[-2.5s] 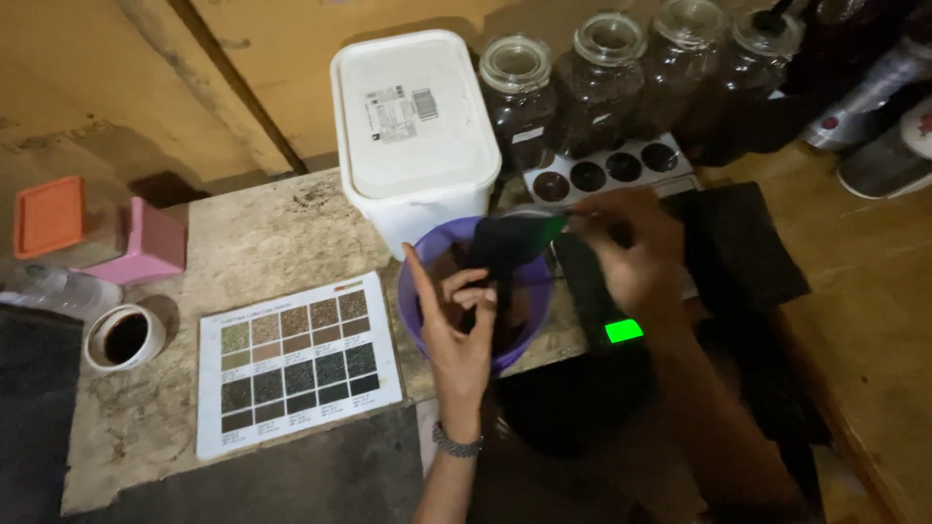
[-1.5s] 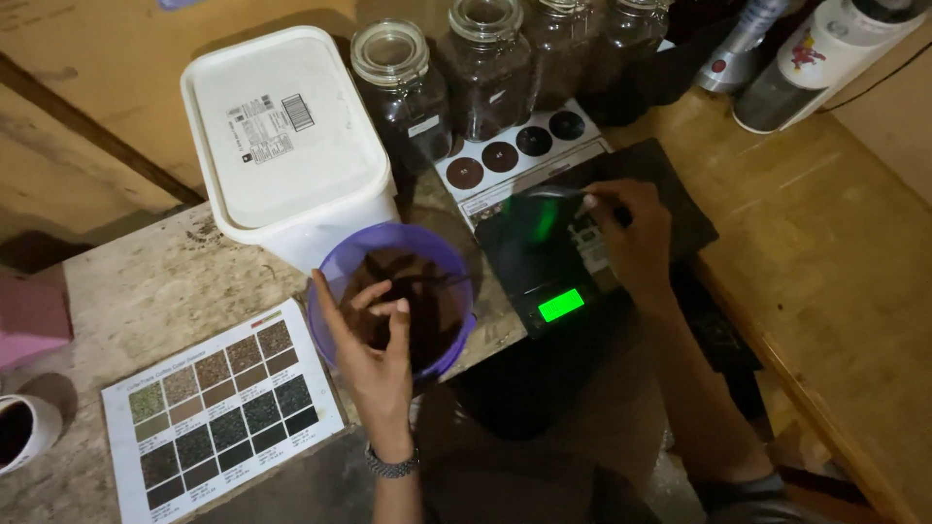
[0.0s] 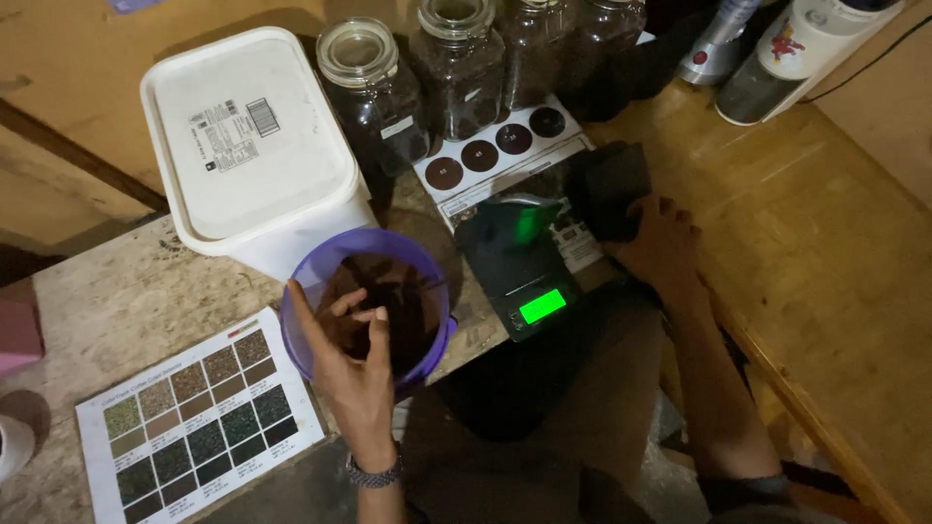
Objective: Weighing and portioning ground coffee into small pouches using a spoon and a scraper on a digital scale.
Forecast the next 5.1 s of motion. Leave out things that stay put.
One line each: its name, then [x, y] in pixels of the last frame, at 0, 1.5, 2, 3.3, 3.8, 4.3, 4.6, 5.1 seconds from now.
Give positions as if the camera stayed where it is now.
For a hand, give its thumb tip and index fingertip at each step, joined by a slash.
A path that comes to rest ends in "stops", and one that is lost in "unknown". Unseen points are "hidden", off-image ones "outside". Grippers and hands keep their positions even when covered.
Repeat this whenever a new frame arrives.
small black pouch: [517, 233] [514, 232] [523, 233] [278, 329] [270, 335] [281, 330] [282, 327] [235, 346]
metal spoon with dark handle: [418, 287] [418, 287] [418, 287] [408, 293] [398, 272] [377, 296] [370, 302] [408, 276]
left hand: [376, 312]/[288, 289] [386, 309]/[311, 279] [381, 309]/[332, 273] [255, 360]/[257, 304] [265, 361]/[233, 308] [281, 347]/[253, 300] [286, 342]/[253, 304] [235, 358]/[209, 329]
right hand: [602, 247]/[634, 213] [564, 225]/[563, 199] [562, 211]/[568, 201] [412, 303]/[409, 293] [399, 278]/[401, 268] [379, 308]/[354, 305] [359, 310]/[352, 303] [414, 287]/[410, 273]

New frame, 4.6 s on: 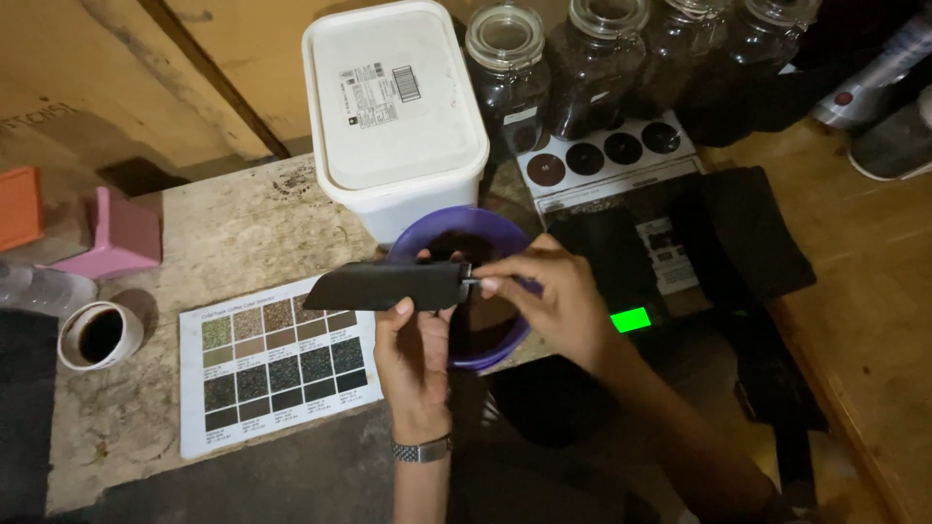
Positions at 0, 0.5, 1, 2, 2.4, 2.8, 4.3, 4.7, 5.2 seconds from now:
small black pouch: [389, 285] [342, 293] [381, 285] [371, 285] [451, 274] [461, 258] [626, 238] stops
metal spoon with dark handle: [481, 279] [515, 263] [492, 274] [516, 274] [517, 279] stops
left hand: [414, 298]/[390, 257] [366, 303]/[344, 271] [413, 295]/[394, 257] [390, 296]/[377, 257] [411, 283]/[463, 257] [437, 291]/[399, 255] [464, 287]/[397, 245] [472, 288]/[407, 244] [481, 287]/[419, 243]
right hand: [485, 284]/[480, 276] [532, 274]/[529, 259] [506, 280]/[498, 269] [528, 279]/[522, 276] [513, 270]/[513, 261] [500, 231]/[497, 226] [690, 215]/[688, 209] [718, 216]/[701, 203] [725, 230]/[714, 219]

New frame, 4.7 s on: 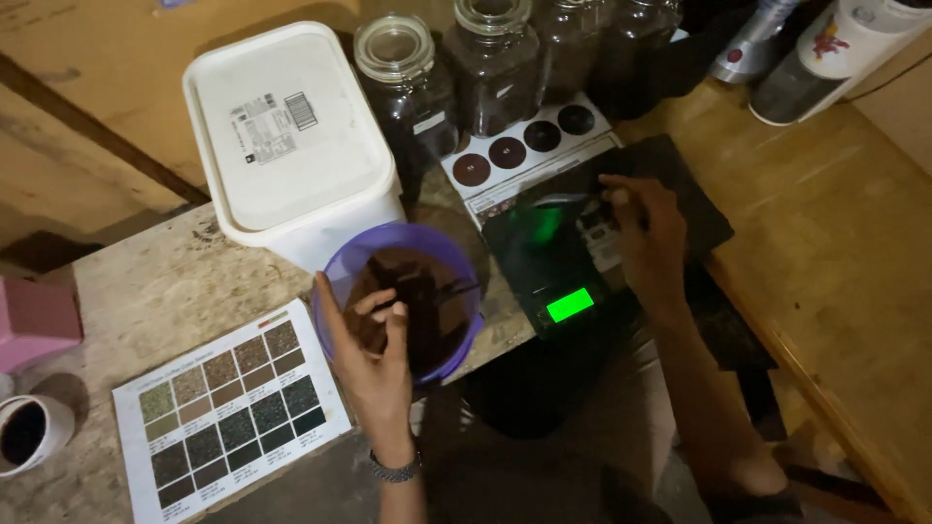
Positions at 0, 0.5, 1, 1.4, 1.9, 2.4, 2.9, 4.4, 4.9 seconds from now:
small black pouch: [548, 227] [548, 227] [548, 227] [548, 227] [549, 228] [559, 239] [590, 249] [913, 171] [822, 157]
left hand: [393, 307]/[317, 275] [401, 304]/[327, 273] [404, 301]/[331, 270] [406, 302]/[335, 269] [420, 304]/[356, 263] [547, 256]/[524, 214] [577, 253]/[570, 251] [912, 166]/[893, 159] [803, 151]/[794, 148]
right hand: [619, 191]/[603, 180] [629, 202]/[619, 193] [619, 195]/[605, 184] [601, 201]/[598, 180] [574, 210]/[577, 200] [596, 226]/[603, 220] [600, 251]/[613, 246] [795, 218]/outside [761, 183]/[852, 140]

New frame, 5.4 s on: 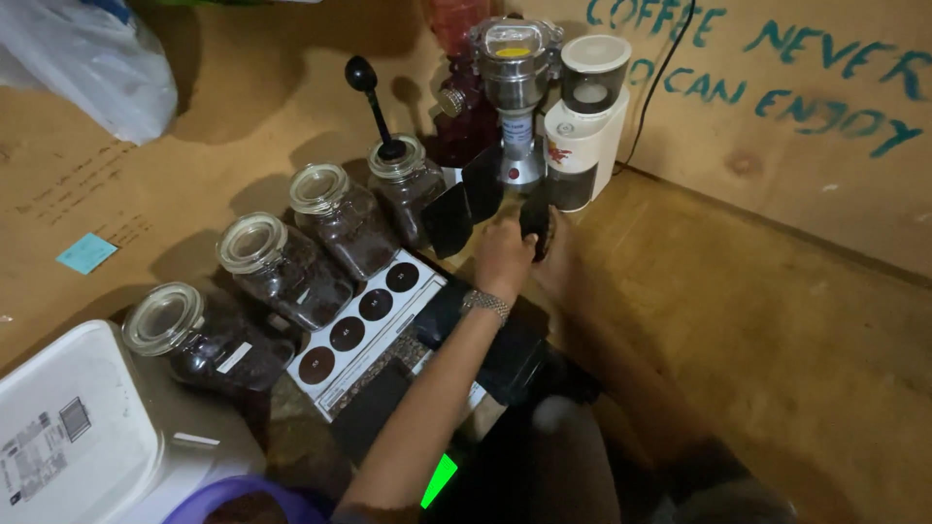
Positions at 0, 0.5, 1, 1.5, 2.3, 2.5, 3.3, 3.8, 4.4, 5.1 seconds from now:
small black pouch: [536, 221] [517, 195] [509, 182] [499, 183] [498, 188] stops
small black pouch: [510, 346] [510, 346] [510, 346] [510, 346] [510, 346] [510, 346] [454, 337] [404, 381] [358, 420] [365, 423]
left hand: [533, 239]/[519, 217] [509, 230]/[494, 204] [503, 226]/[488, 187] [497, 238]/[486, 201] [439, 266]/[432, 251] [439, 270]/[432, 258] [363, 356]/[346, 343] [401, 415]/[413, 429] [376, 460]/[368, 464] [382, 465]/[364, 478]
right hand: [518, 249]/[552, 203] [505, 228]/[531, 187] [505, 212]/[523, 180] [494, 214]/[513, 179] [488, 252]/[514, 199] [485, 249]/[495, 218] [453, 386]/[492, 293] [405, 467]/[448, 355] [413, 435]/[411, 413] [424, 438]/[415, 431]

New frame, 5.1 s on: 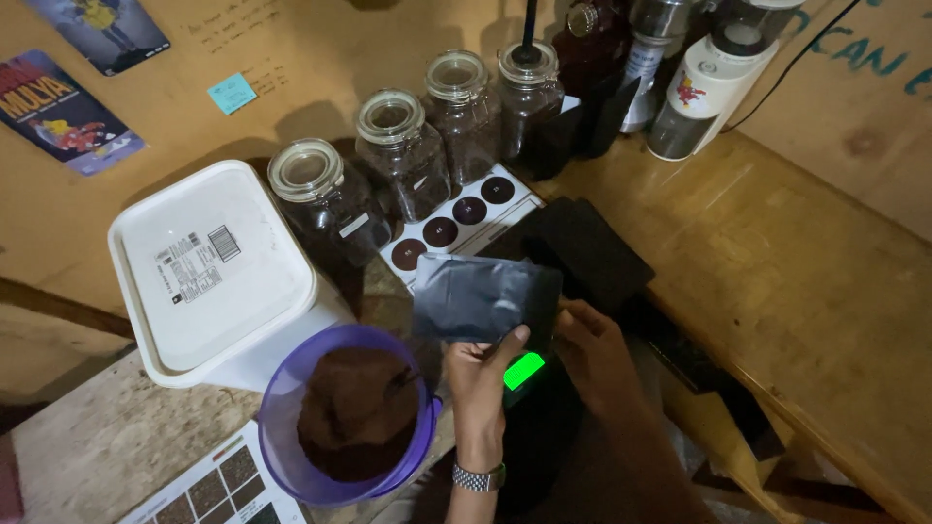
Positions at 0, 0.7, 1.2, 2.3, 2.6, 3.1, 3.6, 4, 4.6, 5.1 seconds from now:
small black pouch: [485, 301] [494, 303] [490, 306] [508, 297] [520, 293] [472, 312] [468, 316] [534, 292] [560, 293] [564, 294]
left hand: [526, 329]/[512, 336] [533, 333]/[517, 339] [525, 331]/[488, 364] [523, 337]/[509, 307] [516, 348]/[502, 305] [492, 308]/[469, 314] [494, 290]/[474, 323] [463, 322]/[483, 306] [509, 341]/[493, 310] [499, 343]/[497, 336]
right hand: [558, 317]/[544, 312] [561, 328]/[565, 343] [560, 339]/[559, 337] [525, 331]/[530, 327] [525, 333]/[531, 332] [520, 329]/[524, 335] [505, 354]/[511, 337] [586, 274]/[595, 277] [607, 250]/[601, 266] [621, 251]/[618, 267]

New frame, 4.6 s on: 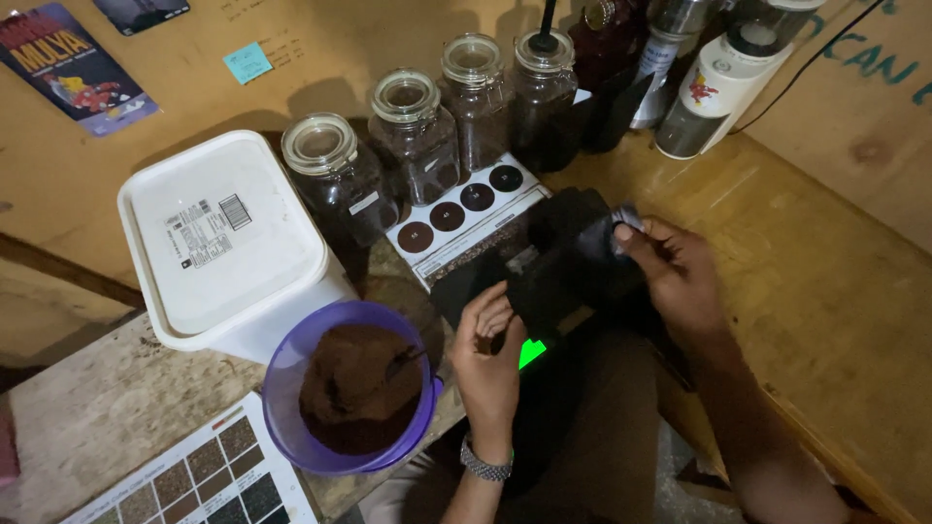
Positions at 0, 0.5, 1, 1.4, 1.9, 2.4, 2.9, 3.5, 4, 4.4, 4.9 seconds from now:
small black pouch: [571, 272] [575, 273] [549, 269] [459, 256] [239, 368] [202, 403] [170, 426] [168, 429] [193, 418] [207, 410] [245, 395]
metal spoon with dark handle: [406, 358] [406, 358] [406, 358] [399, 361] [391, 365] [382, 369] [372, 355] [361, 339] [375, 342] [366, 347] [343, 369]
left hand: [517, 318]/[503, 286] [507, 319]/[506, 311] [479, 315]/[486, 324] [372, 339]/[342, 308] [303, 377]/[274, 335] [283, 377]/[206, 379] [233, 408]/[180, 396] [230, 412]/[184, 394] [231, 408]/[209, 394] [245, 399]/[227, 382] [292, 389]/[265, 362]
right hand: [620, 232]/[613, 248] [634, 233]/[630, 249] [615, 236]/[618, 263] [532, 264]/[529, 259] [344, 409]/[306, 372] [397, 371]/[402, 372] [372, 337]/[360, 334] [365, 346]/[355, 342] [383, 341]/[380, 338] [385, 348]/[378, 342] [333, 377]/[323, 372]

